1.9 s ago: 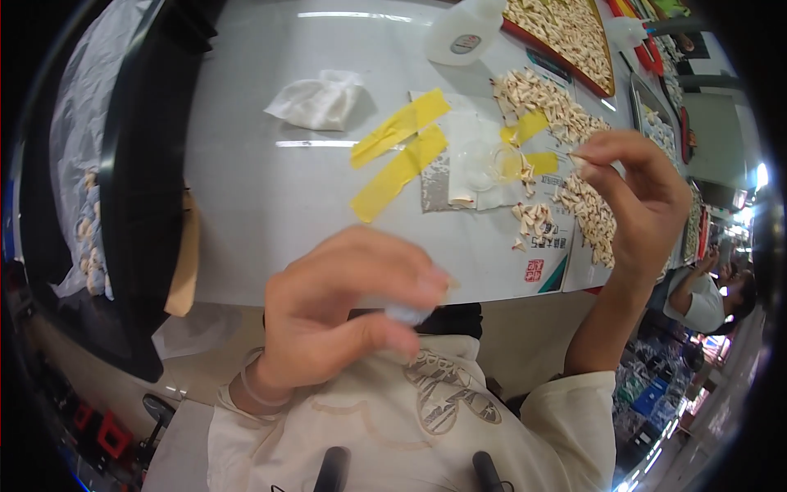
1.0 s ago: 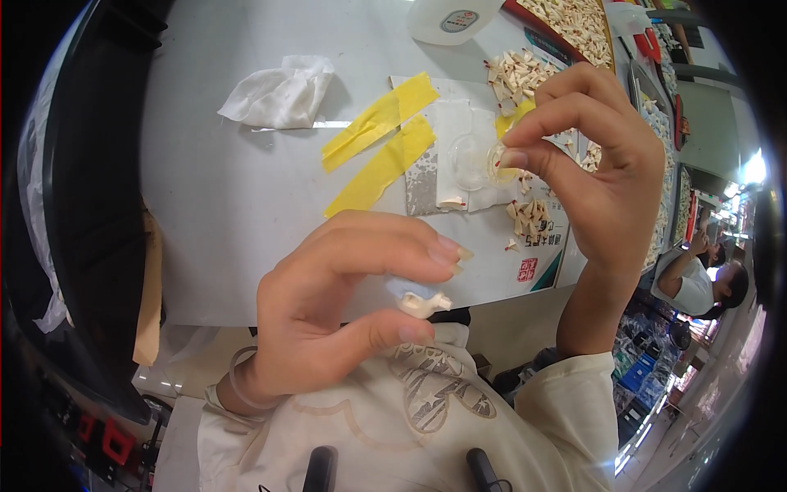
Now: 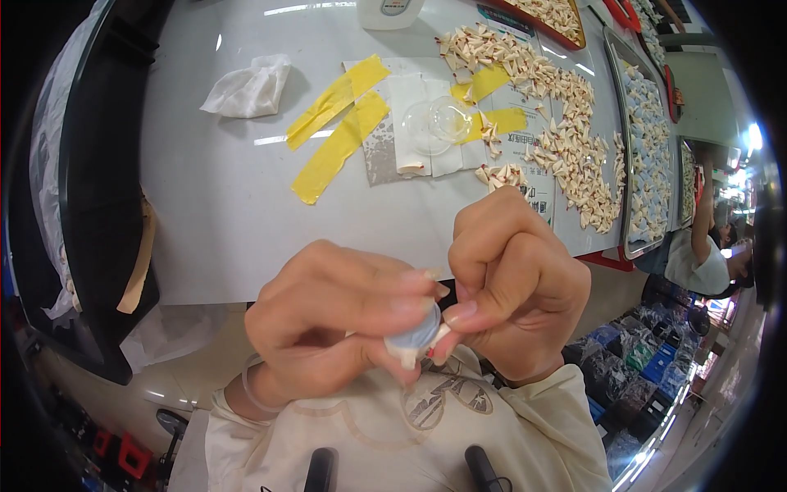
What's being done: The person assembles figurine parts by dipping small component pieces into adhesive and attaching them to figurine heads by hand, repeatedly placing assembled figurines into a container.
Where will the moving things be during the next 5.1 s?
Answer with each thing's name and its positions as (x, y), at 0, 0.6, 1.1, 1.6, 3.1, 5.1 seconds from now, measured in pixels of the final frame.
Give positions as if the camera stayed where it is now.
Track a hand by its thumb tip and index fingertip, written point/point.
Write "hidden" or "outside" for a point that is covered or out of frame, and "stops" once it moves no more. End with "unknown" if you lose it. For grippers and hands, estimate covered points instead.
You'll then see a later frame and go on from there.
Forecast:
blue-haired figurine head: (412, 336) (354, 241) (362, 240) (357, 238) (354, 255) (395, 291)
small cream pointed ear piece: (439, 335) (382, 233) (387, 229) (385, 228) hidden hidden
small cream pointed ear piece: hidden hidden hidden (555, 105) (418, 271) (389, 310)
left hand: (407, 348)/(403, 300) (372, 275)/(342, 218) (378, 273)/(353, 214) (379, 287)/(347, 220) (369, 311)/(344, 214) (384, 317)/(393, 245)
right hand: (408, 353)/(472, 322) (565, 95)/(571, 86) (539, 96)/(541, 86) (554, 122)/(564, 96) (404, 302)/(446, 247) (387, 290)/(403, 272)

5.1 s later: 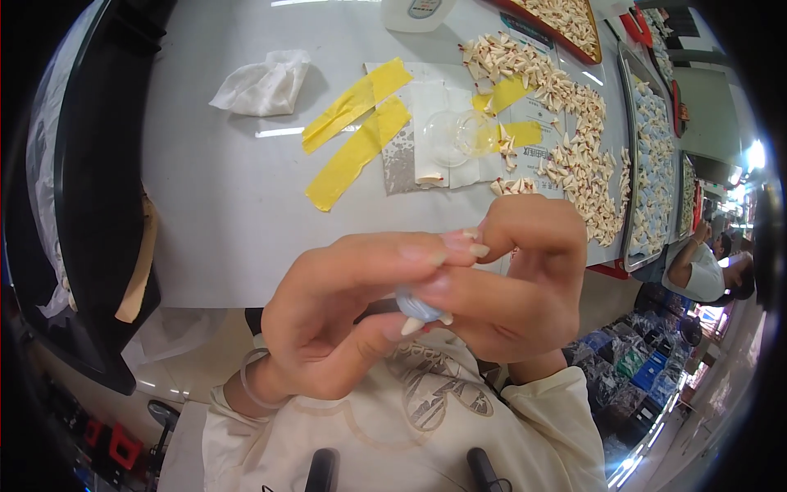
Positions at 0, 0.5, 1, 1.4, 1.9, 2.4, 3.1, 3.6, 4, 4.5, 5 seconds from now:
blue-haired figurine head: (419, 307) (676, 175) hidden hidden hidden hidden hidden hidden hidden hidden hidden
blue-haired figurine head: hidden hidden hidden hidden hidden hidden (39, 352) (327, 420) (342, 266) (331, 222) (347, 246)
small cream pointed ear piece: hidden hidden hidden hidden hidden hidden hidden hidden (582, 163) (514, 125) (473, 136)
left hand: (405, 332)/(428, 269) (252, 440)/(255, 398) (45, 331)/(34, 307) (62, 268)/(55, 213) (92, 296)/(79, 221) (96, 254)/(92, 230) unknown
right hand: (405, 303)/(429, 291) (681, 179)/(686, 162) (645, 180)/(649, 146) (607, 183)/(603, 160) (599, 180)/(604, 170) (626, 174)/(626, 167) (629, 183)/(629, 171) (622, 188)/(632, 180) (583, 173)/(593, 157) (529, 134)/(536, 112) (499, 136)/(505, 108)

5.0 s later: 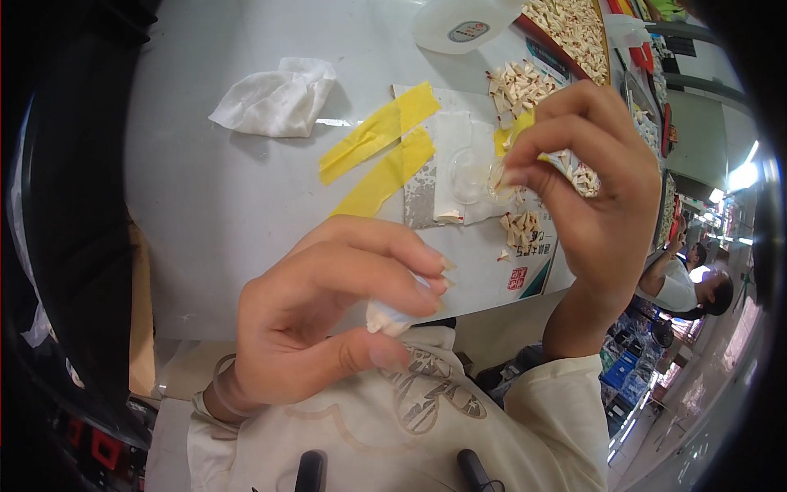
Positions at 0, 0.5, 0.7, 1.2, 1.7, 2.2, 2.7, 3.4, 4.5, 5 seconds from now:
blue-haired figurine head: (393, 312) (409, 322) (427, 340) (441, 355) (452, 376) (404, 302) (403, 287) (407, 275) (409, 276) (417, 300)
small cream pointed ear piece: (499, 180) (498, 170) (518, 310) (468, 364) (473, 353) (424, 310) (419, 295) (418, 290) (436, 274) hidden
small cream pointed ear piece: hidden hidden hidden hidden hidden hidden hidden hidden (624, 132) (521, 195)
left hand: (420, 382)/(409, 295) (432, 400)/(409, 286) (441, 427)/(410, 285) (439, 373)/(443, 326) (444, 358)/(460, 355) (425, 378)/(379, 273) (415, 381)/(372, 244) (414, 353)/(371, 236) (426, 314)/(408, 241) (426, 352)/(432, 281)
right hand: (523, 182)/(538, 159) (523, 177)/(534, 156) (496, 317)/(543, 288) (447, 386)/(491, 349) (450, 364)/(501, 352) (578, 144)/(579, 127) (557, 126)/(559, 116) (580, 122)/(584, 119) (622, 134)/(637, 125) (537, 189)/(553, 176)

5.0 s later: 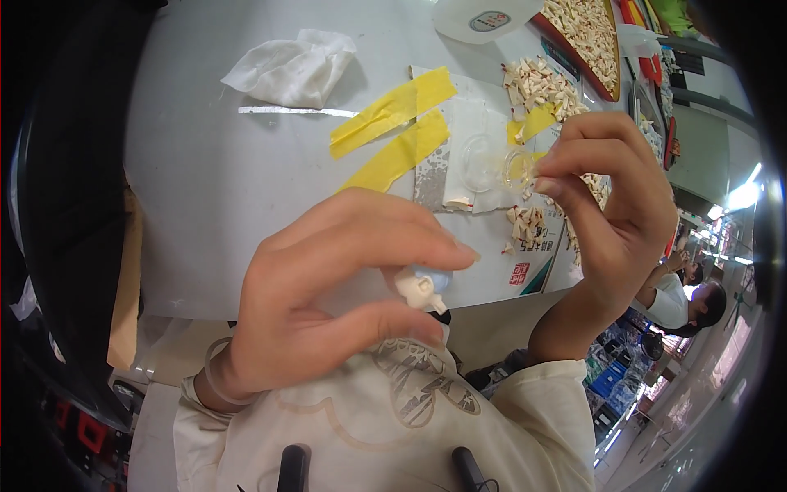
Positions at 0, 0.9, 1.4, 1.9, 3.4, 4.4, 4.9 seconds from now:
blue-haired figurine head: (421, 285) (425, 291) (420, 325) hidden (438, 322) (470, 309) (598, 270)
small cream pointed ear piece: (530, 183) (530, 225) (466, 332) hidden hidden hidden hidden
left hand: (427, 342)/(438, 264) (416, 329)/(434, 274) (424, 369)/(406, 309) (441, 370)/(434, 353) (434, 371)/(446, 289) (416, 316)/(428, 234) (419, 307)/(438, 270)
right hand: (547, 179)/(564, 166) (532, 228)/(561, 205) (428, 396)/(498, 344) (421, 351)/(483, 349) (439, 329)/(485, 336) (445, 344)/(465, 274) (586, 296)/(600, 250)

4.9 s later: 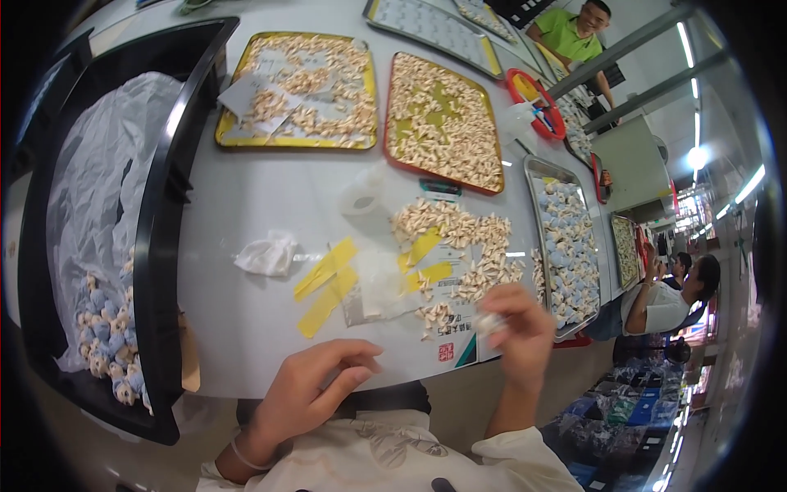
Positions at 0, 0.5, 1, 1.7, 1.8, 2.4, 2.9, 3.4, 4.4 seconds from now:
blue-haired figurine head: (489, 325) (368, 374) (364, 365) (361, 360) (360, 359) (347, 357) stops
left hand: (363, 375)/(372, 353) (361, 379)/(359, 343) (364, 379)/(360, 349) (366, 376)/(360, 347) (366, 376)/(360, 348) (355, 373)/(354, 341) (352, 369)/(352, 334) (346, 363)/(347, 332) (345, 367)/(341, 325)
right hand: (483, 344)/(489, 311) (370, 396)/(366, 367) (375, 391)/(372, 366) (383, 364)/(387, 358) (381, 362)/(388, 358) (377, 368)/(374, 361) (376, 364)/(354, 350) (360, 361)/(352, 343) (354, 362)/(347, 343)

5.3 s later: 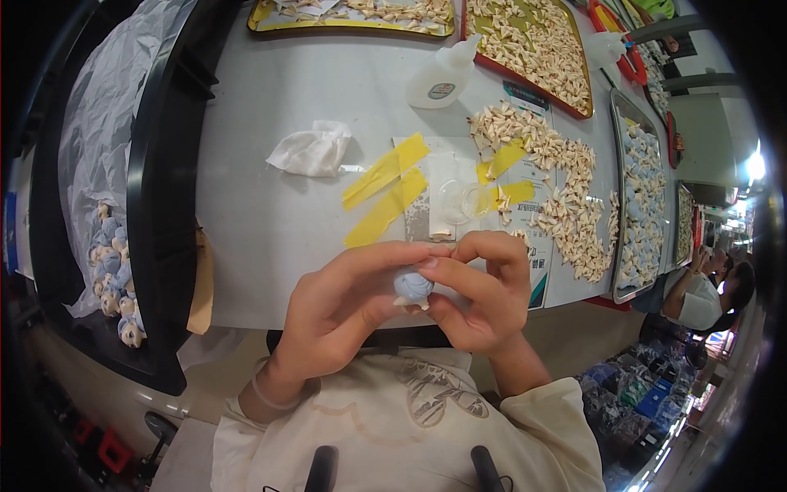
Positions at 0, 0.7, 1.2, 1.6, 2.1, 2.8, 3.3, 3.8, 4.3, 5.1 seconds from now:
blue-haired figurine head: (413, 289) (640, 235) hidden hidden hidden hidden hidden hidden hidden hidden
left hand: (404, 306)/(417, 248) (397, 296)/(408, 267) (402, 282)/(410, 261) (403, 313)/(418, 309) (114, 257)/(120, 217) (130, 259)/(132, 226) (142, 262)/(134, 227) (147, 248)/(139, 218) (157, 252)/(147, 220) (155, 257)/(136, 211)
right hand: (427, 294)/(429, 266) (636, 239)/(644, 224) (629, 230)/(643, 213) (624, 236)/(645, 220) outside/(624, 487) unknown

